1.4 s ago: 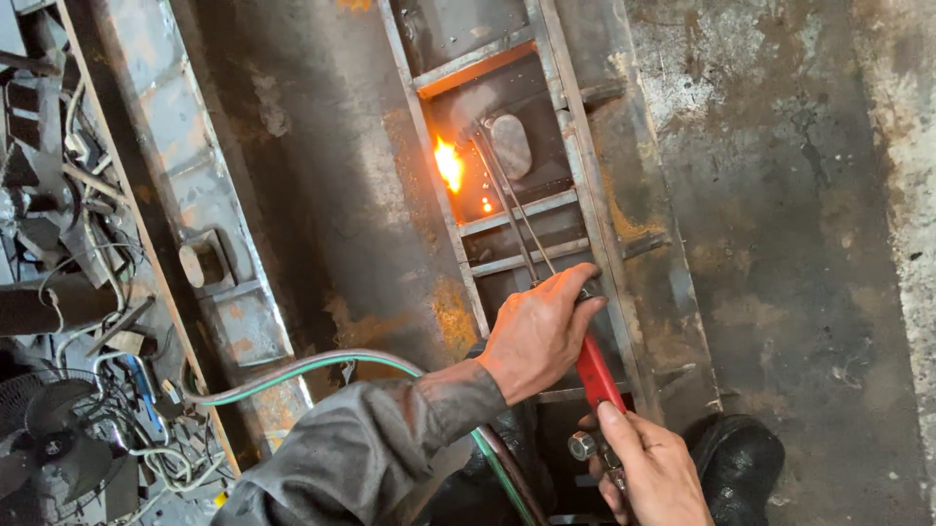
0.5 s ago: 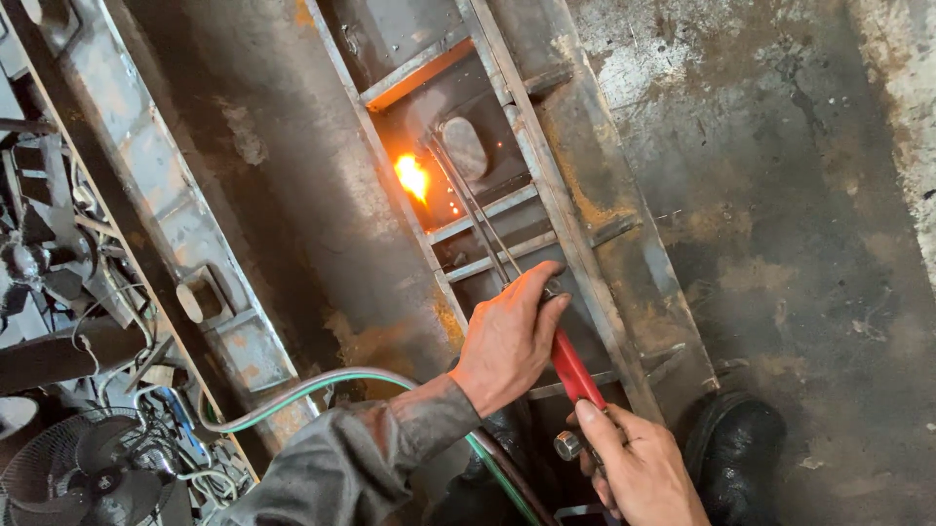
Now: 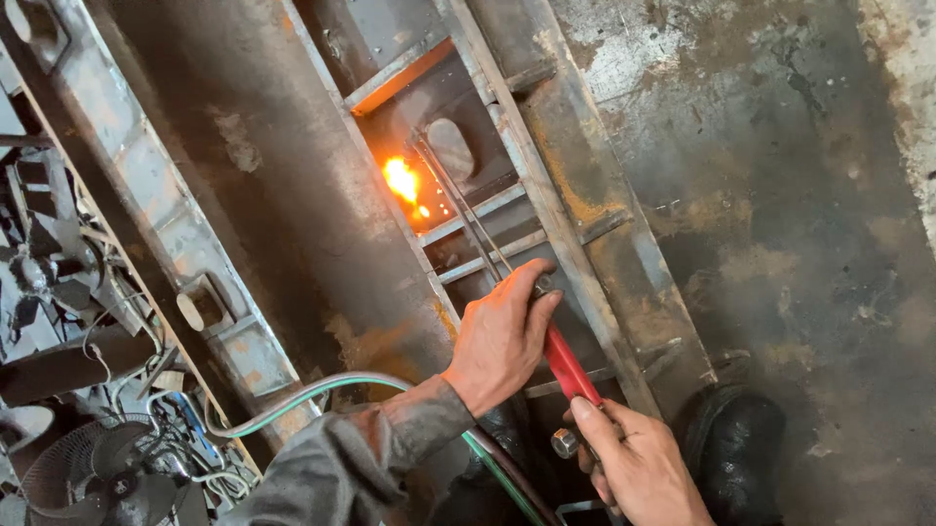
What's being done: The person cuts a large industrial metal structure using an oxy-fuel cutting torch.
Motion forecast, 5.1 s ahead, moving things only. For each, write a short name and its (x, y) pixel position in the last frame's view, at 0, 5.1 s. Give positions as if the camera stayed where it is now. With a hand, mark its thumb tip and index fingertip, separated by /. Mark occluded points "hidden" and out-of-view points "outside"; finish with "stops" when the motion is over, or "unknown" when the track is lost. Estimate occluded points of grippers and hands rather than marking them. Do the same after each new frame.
oxy-fuel cutting torch with red handle: (551, 336) (532, 343)
left hand: (556, 298)/(546, 263) (561, 358)/(537, 304)

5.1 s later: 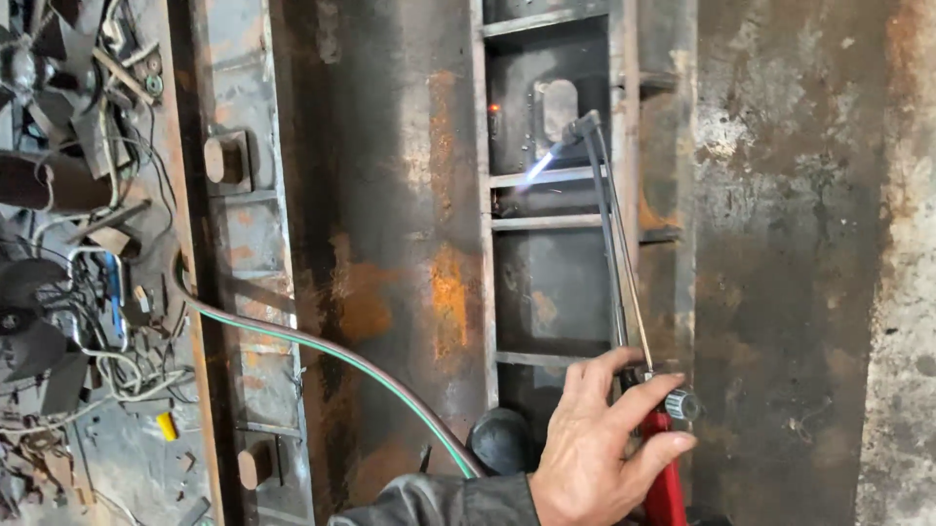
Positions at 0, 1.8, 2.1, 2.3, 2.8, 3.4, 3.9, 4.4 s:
oxy-fuel cutting torch with red handle: (652, 416) (643, 432) (660, 442) (659, 443) (657, 431) (625, 397) (663, 406) (610, 409)
left hand: (688, 447)/(673, 377) (664, 480)/(660, 408) (678, 490)/(678, 415) (671, 488)/(675, 413) (663, 464)/(668, 391) (690, 466)/(682, 376) (679, 476)/(664, 387) (652, 461)/(641, 382)

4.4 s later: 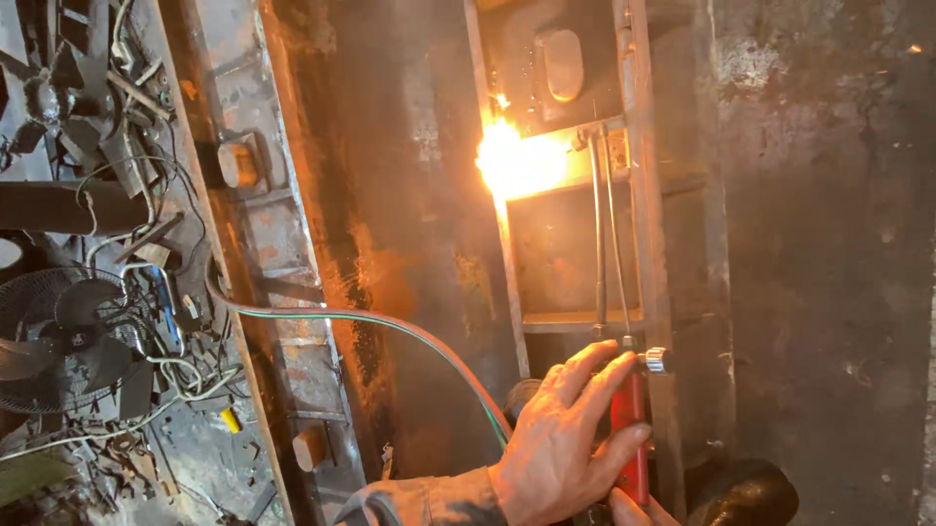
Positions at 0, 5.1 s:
oxy-fuel cutting torch with red handle: (626, 383) (567, 402)
left hand: (641, 439)/(626, 357) (588, 434)/(573, 390)

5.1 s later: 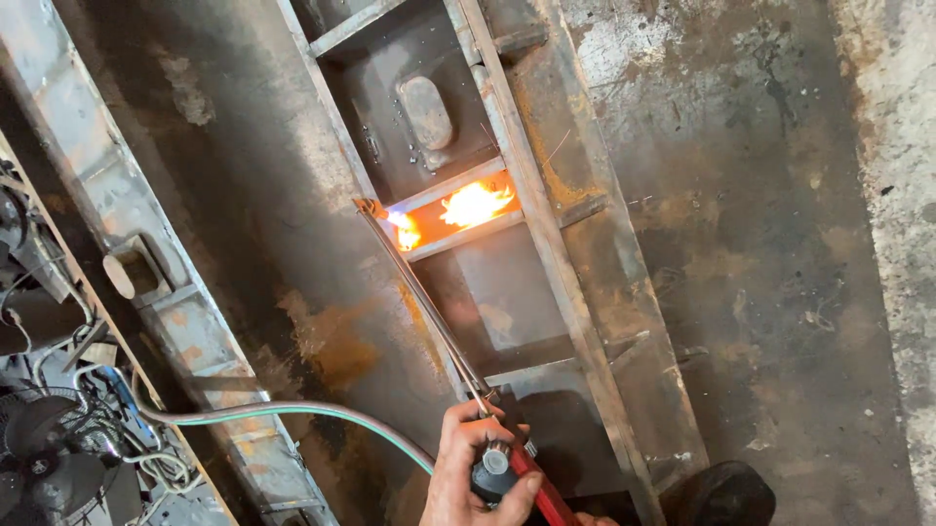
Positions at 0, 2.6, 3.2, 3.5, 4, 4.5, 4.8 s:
oxy-fuel cutting torch with red handle: (505, 450) hidden (672, 445) (658, 442) stops
left hand: (532, 476)/(506, 437) outside/(552, 500) (729, 486)/(699, 416) (704, 438)/(676, 395) (690, 416)/(662, 390) (683, 414)/(658, 383) (682, 416)/(658, 385)

